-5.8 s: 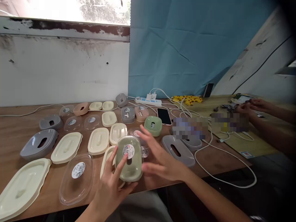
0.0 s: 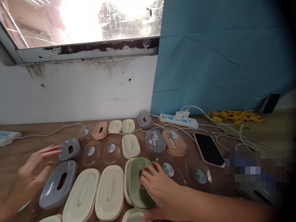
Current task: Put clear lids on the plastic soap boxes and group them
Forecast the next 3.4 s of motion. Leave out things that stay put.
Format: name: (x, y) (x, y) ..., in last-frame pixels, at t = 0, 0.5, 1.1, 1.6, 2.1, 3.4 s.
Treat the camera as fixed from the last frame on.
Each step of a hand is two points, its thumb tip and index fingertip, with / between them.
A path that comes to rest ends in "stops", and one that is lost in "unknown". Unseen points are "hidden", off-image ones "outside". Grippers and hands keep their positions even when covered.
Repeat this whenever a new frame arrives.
small green soap box shell: (141, 183) (144, 180) (146, 178) (136, 177) (133, 175) (152, 139)
lilac soap box shell: (155, 143) (155, 143) (153, 141) (154, 141) (154, 141) (171, 123)
small clear lid with sticker: (155, 140) (155, 140) (153, 139) (154, 139) (154, 138) (172, 121)
left hand: (49, 163)/(58, 153) (148, 196)/(151, 193) (154, 205)/(153, 187) (136, 197)/(146, 184) (145, 199)/(145, 181) (159, 152)/(159, 147)
right hand: (143, 221)/(144, 190) (147, 129)/(142, 120) (156, 153)/(148, 133) (156, 151)/(148, 132) (155, 149)/(149, 133) (176, 121)/(167, 116)

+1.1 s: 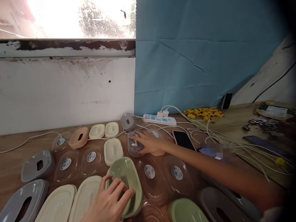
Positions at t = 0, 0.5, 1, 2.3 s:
small green soap box shell: (126, 184) (117, 185) (113, 184) (133, 142)
lilac soap box shell: (136, 143) (136, 143) (136, 143) (151, 124)
small clear lid with sticker: (136, 141) (136, 141) (136, 140) (151, 122)
left hand: (133, 213)/(132, 194) (115, 210)/(125, 192) (124, 209)/(125, 189) (140, 154)/(140, 149)
right hand: (138, 156)/(129, 136) (137, 153)/(129, 135) (136, 152)/(130, 135) (153, 122)/(147, 118)

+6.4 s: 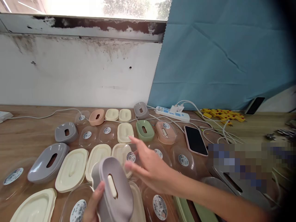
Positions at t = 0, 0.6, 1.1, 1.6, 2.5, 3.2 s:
lilac soap box shell: hidden (141, 188) (156, 158) (160, 160) stops
pink soap box shell: (166, 133) (166, 133) (166, 133) (164, 131) (104, 163) (110, 152)
small clear lid with sticker: (166, 129) (166, 129) (166, 129) (163, 127) (139, 131) (129, 130)
small cream soap box base: hidden hidden hidden hidden (103, 159) (110, 150)
right hand: (124, 164)/(129, 137) (149, 210)/(138, 152) (149, 161)/(153, 143) (158, 132)/(165, 118) (135, 133)/(137, 118) (118, 144)/(119, 142)

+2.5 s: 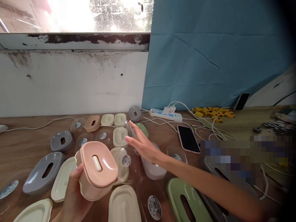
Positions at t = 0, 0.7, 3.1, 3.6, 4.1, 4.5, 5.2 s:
pink soap box shell: (98, 168) (103, 156) (165, 143) stops
small clear lid with sticker: (130, 134) (124, 134) stops
small cream soap box base: (97, 163) (104, 155) (93, 144) stops
large green soap box shell: (186, 202) (186, 202) outside outside outside outside outside
large cream soap box base: (124, 205) (124, 205) (124, 205) (124, 205) outside outside outside
left hand: (89, 161)/(96, 152) (101, 152)/(106, 145) unknown
right hand: (126, 137)/(129, 122) (111, 148)/(112, 147) outside outside outside outside outside

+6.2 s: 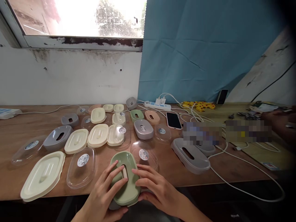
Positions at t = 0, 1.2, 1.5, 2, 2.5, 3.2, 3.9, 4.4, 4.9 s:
large green soap box shell: (125, 176) (121, 170) (121, 168) (124, 169) (126, 168) (132, 169) (133, 167) stops
large cream soap box base: (124, 173) (122, 167) (122, 165) (124, 168) (125, 166) hidden hidden hidden hidden
large clear lid with sticker: (145, 157) (145, 157) (145, 157) (145, 157) (146, 152) (132, 168) (134, 165) stops
left hand: (124, 204)/(128, 178) (123, 191)/(130, 179) (123, 190)/(130, 175) (129, 186)/(130, 158) (119, 188)/(112, 152) (131, 191)/(117, 153) (129, 186)/(117, 153) (126, 175)/(120, 154) (123, 163)/(120, 154)
right hand: (140, 197)/(136, 187) (139, 204)/(136, 165) (138, 200)/(133, 169) (145, 182)/(146, 157) (149, 168)/(151, 152) (137, 191)/(133, 170) (139, 186)/(134, 165) stops

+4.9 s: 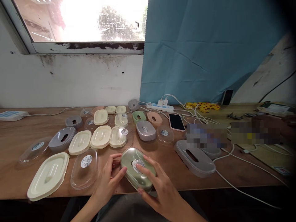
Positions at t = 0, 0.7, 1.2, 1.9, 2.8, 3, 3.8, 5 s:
small cream soap box base: (101, 136) (101, 136) (101, 136) (101, 136) (104, 133) (106, 136) hidden (91, 136)
large green soap box shell: (138, 169) (160, 157) stops
large clear lid with sticker: (138, 167) (160, 154) stops
large cream soap box base: (49, 176) hidden hidden (130, 170) stops
right hand: (142, 186)/(136, 165) (147, 183)/(140, 169) (148, 187)/(139, 177) (141, 188)/(136, 181) (141, 192)/(138, 182) (141, 192)/(139, 186) (139, 190)/(139, 182) (139, 191)/(139, 182)

